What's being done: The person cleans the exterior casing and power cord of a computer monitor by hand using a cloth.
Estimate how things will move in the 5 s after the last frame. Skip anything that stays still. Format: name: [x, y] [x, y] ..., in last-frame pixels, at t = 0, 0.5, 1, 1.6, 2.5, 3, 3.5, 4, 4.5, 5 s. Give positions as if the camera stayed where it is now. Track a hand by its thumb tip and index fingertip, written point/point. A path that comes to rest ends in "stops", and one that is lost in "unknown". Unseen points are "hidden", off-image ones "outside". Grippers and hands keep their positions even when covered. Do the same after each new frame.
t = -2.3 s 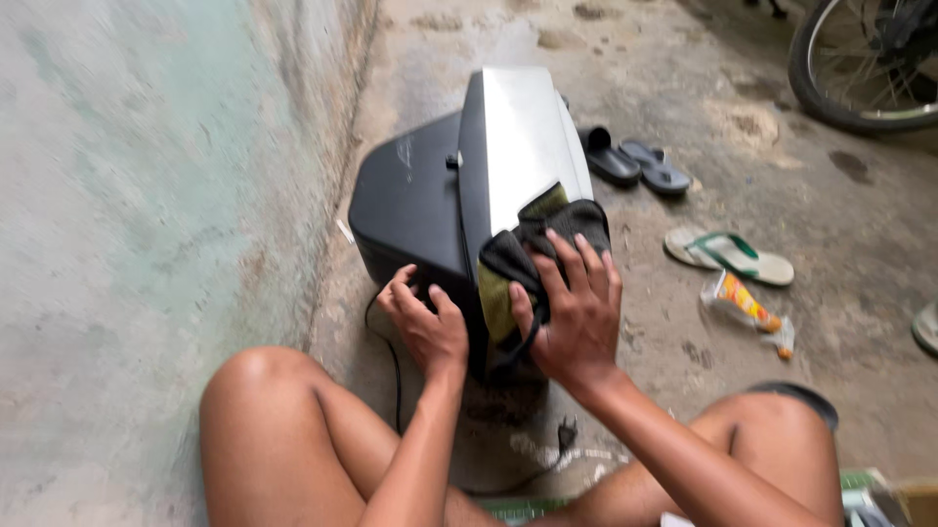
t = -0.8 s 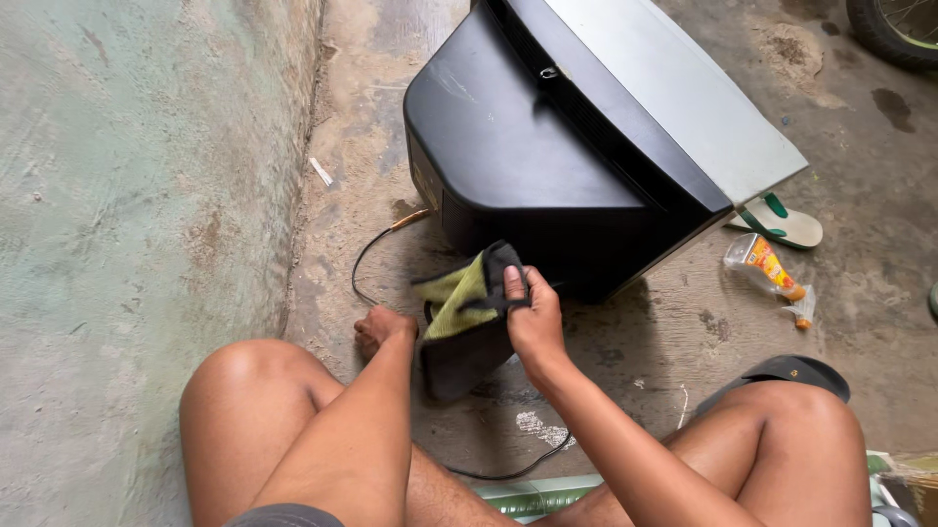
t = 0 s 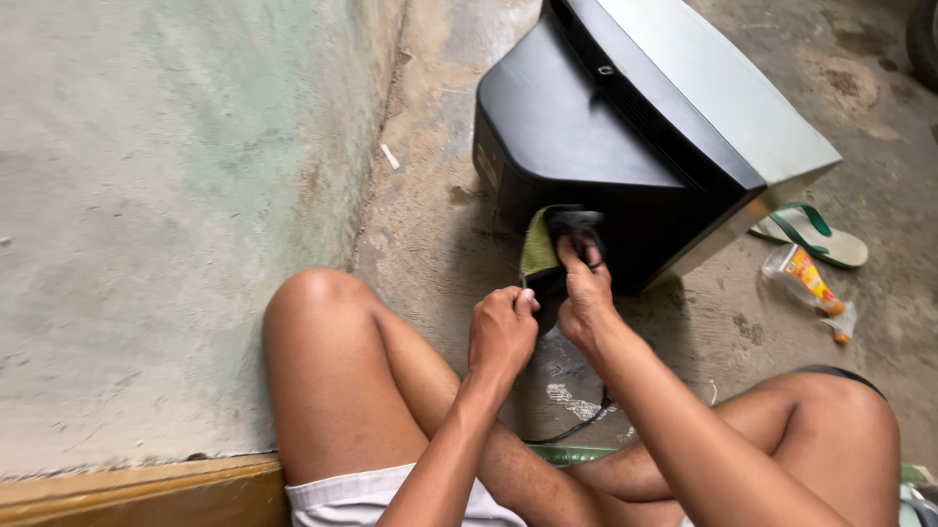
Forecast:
dark grey and green cloth: [557, 256] [496, 281] [541, 345] [521, 312] [525, 306] [515, 321] [546, 319] [539, 297] [562, 313] [591, 319]
black power cord: [528, 300] [534, 340] [525, 360] [543, 372] [536, 370] [574, 396] [574, 402] [570, 419] [617, 421] [618, 402]
left hand: [526, 288]/[527, 302] [514, 312]/[511, 323] [520, 288]/[523, 287] [515, 301]/[516, 297] [515, 296]/[518, 292] [512, 309]/[508, 312] [550, 336]/[545, 338] [539, 334]/[540, 336] [539, 274]/[540, 290] [556, 283]/[586, 288]
right hand: [576, 233]/[580, 222] [507, 274]/[496, 277] [563, 317]/[562, 331] [523, 267]/[534, 278] [526, 267]/[531, 272] [524, 290]/[517, 300] [548, 273]/[528, 292] [537, 285]/[557, 290] [574, 315]/[575, 310] [600, 324]/[607, 321]

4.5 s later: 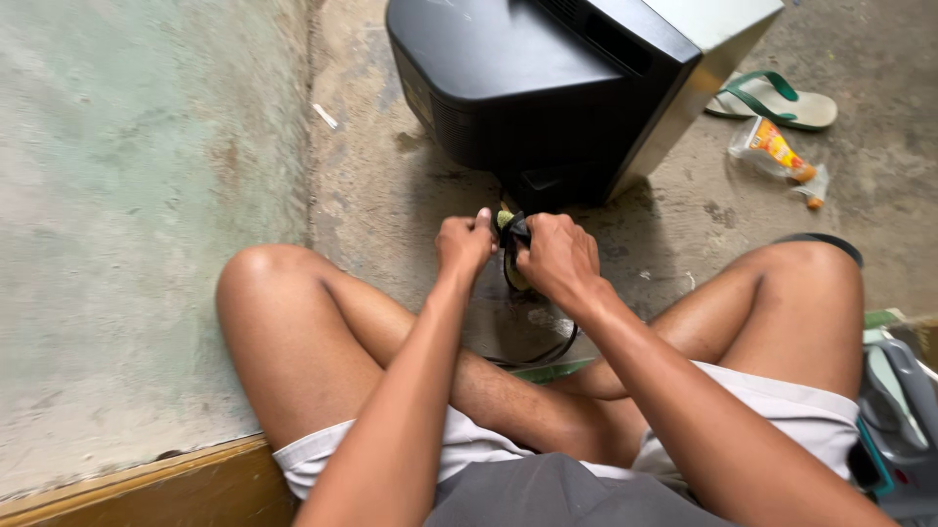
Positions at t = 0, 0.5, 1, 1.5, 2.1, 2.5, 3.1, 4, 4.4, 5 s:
dark grey and green cloth: [514, 246] [547, 245] [546, 251] [563, 264] [554, 279] [550, 278] [556, 275] [575, 273] [578, 281] [570, 288]
black power cord: [569, 334] [572, 329] [572, 332] [600, 321] [574, 337] [579, 334] [568, 344] [542, 331] [540, 331] [520, 333]
left hand: [488, 213]/[494, 229] [510, 219]/[541, 217] [522, 220]/[538, 223] [502, 217]/[531, 216] [512, 216]/[529, 216] [504, 220]/[529, 221] [503, 222]/[521, 222] [532, 219]/[550, 222] [518, 214]/[538, 219] [527, 215]/[545, 215]
right hand: [525, 244]/[527, 240] [556, 248]/[564, 244] [550, 254]/[564, 254] [559, 236]/[571, 240] [547, 237]/[556, 244] [542, 245]/[551, 244] [544, 241]/[552, 239] [567, 239]/[572, 239] [576, 244]/[581, 244] [563, 237]/[572, 242]

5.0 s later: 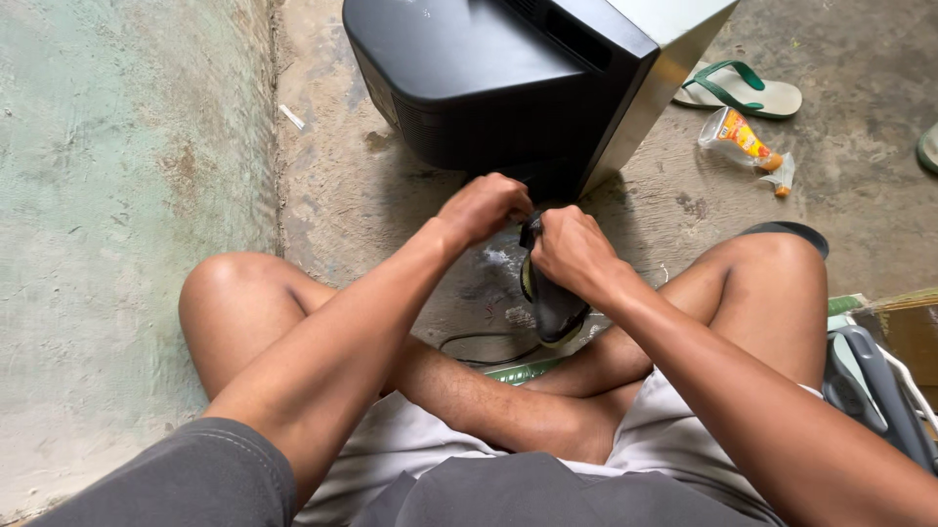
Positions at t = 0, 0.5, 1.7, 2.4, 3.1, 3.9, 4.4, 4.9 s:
dark grey and green cloth: [548, 290] [535, 276] [610, 245] [586, 242] [575, 243] [564, 246] [560, 251] [569, 255]
black power cord: [498, 337] [479, 305] [553, 166] [543, 187] [523, 188] [526, 205] [524, 203] [527, 191]
left hand: [505, 213]/[523, 213] [490, 194]/[501, 190] [514, 162]/[528, 164] [520, 179]/[536, 183] [498, 186]/[509, 192] [496, 200]/[522, 205] [491, 190]/[516, 197] [489, 179]/[517, 187]
right hand: [540, 237]/[550, 241] [544, 225]/[556, 230] [610, 199]/[613, 197] [580, 202]/[572, 191] [579, 212]/[563, 189] [587, 214]/[561, 211] [581, 216]/[557, 204] [577, 205]/[548, 193]

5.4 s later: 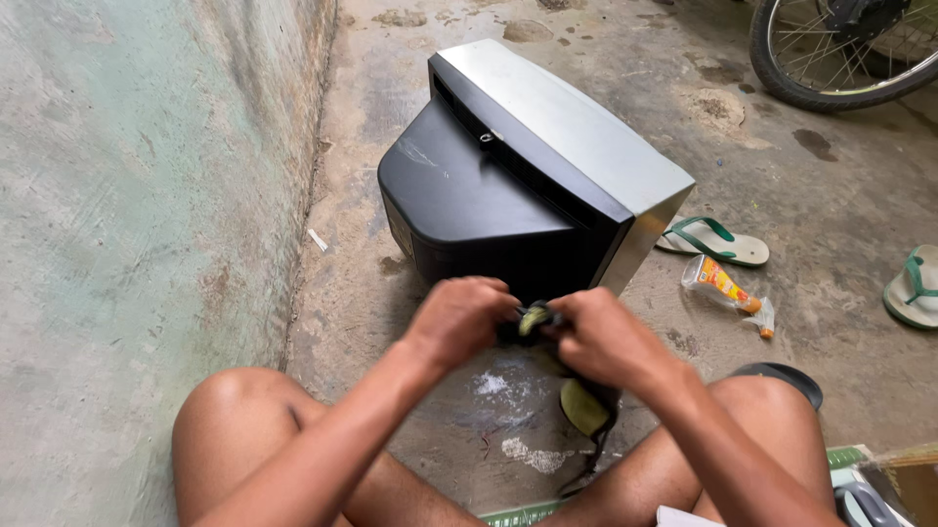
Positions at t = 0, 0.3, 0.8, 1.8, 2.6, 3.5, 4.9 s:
dark grey and green cloth: [575, 373] [566, 376] [592, 400] [569, 409] [555, 395] [601, 392] [584, 392]
black power cord: [520, 312] [529, 322] [531, 296] [511, 339] [517, 343] [522, 342] [508, 320]
left hand: [499, 306]/[507, 315] [498, 310]/[513, 321] [485, 321]/[502, 321] [471, 329]/[497, 337] [487, 342]/[507, 337] [471, 342]/[485, 339] [441, 333]/[457, 329]
right hand: [576, 338]/[559, 327] [569, 345]/[557, 334] [577, 333]/[572, 330] [560, 358]/[560, 352] [565, 371]/[561, 358] [603, 362]/[590, 348] [603, 362]/[593, 350]

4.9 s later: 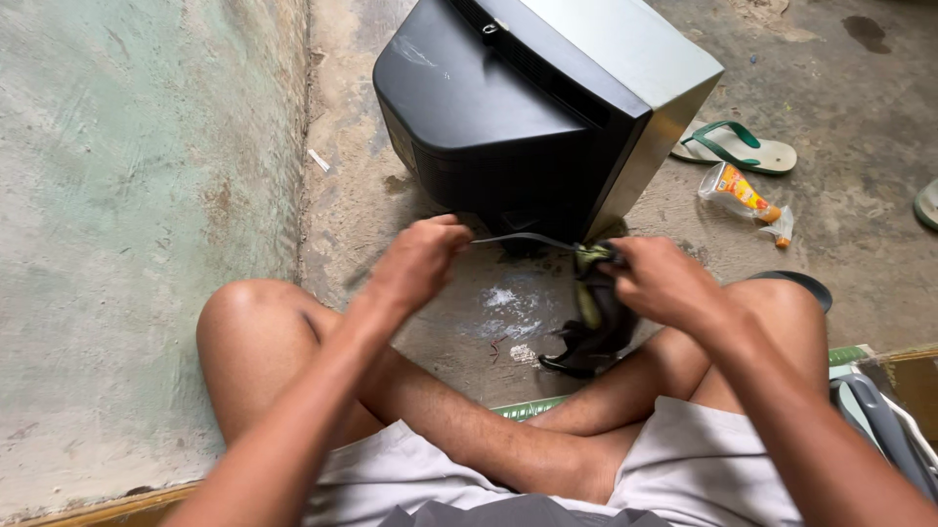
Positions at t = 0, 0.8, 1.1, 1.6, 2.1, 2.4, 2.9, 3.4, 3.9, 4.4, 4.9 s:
dark grey and green cloth: [596, 305] [586, 305] [575, 312] [575, 314] [560, 304] [550, 288] [564, 306] [558, 302] [563, 296] [551, 307] [552, 267]
black power cord: [520, 236] [512, 244] [522, 267] [514, 252] [521, 224] [516, 265] [515, 252] [519, 253] [512, 253] [511, 231] [504, 239]
left hand: [454, 251]/[469, 247] [443, 242]/[470, 242] [485, 264]/[509, 266] [495, 257]/[505, 255] [492, 246]/[506, 249] [476, 257]/[510, 259] [474, 247]/[499, 247] [500, 246]/[514, 245] [495, 246]/[510, 248] [485, 221]/[494, 222] [533, 222]/[524, 225]
right hand: [616, 274]/[607, 264] [607, 269]/[595, 247] [567, 286]/[563, 274] [583, 285]/[566, 265] [581, 269]/[579, 261] [579, 284]/[555, 257] [577, 273]/[563, 262] [568, 278]/[558, 265] [570, 274]/[563, 264] [564, 270]/[548, 267] [567, 233]/[556, 241]

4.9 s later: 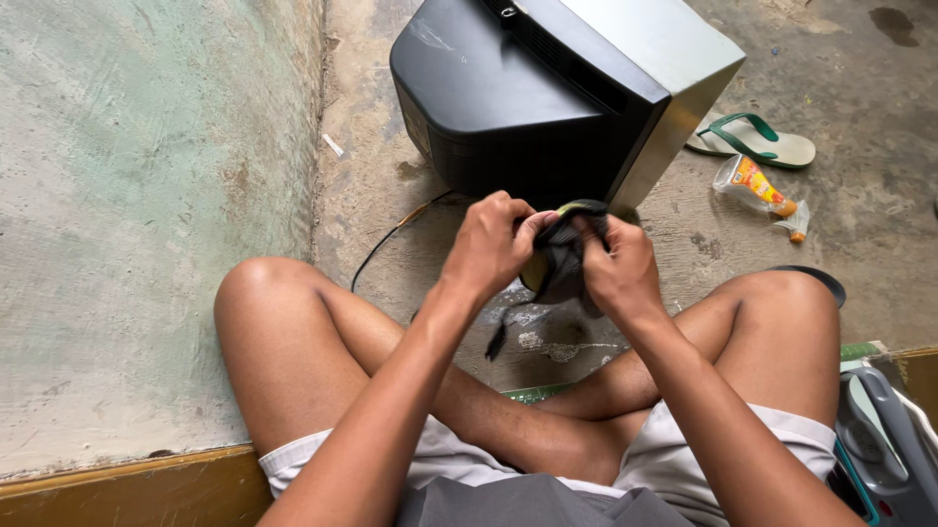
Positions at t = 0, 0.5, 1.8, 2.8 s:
dark grey and green cloth: [563, 256] [553, 240] [571, 281] [510, 297]
black power cord: [516, 227] [519, 207] [468, 225] [435, 235]
left hand: [546, 210]/[537, 213] [513, 199]/[511, 214] [550, 256]/[543, 244] [509, 253]/[505, 239]
right hand: [580, 223]/[568, 231] [578, 225]/[551, 233] [558, 238]/[554, 251] [511, 257]/[496, 263]

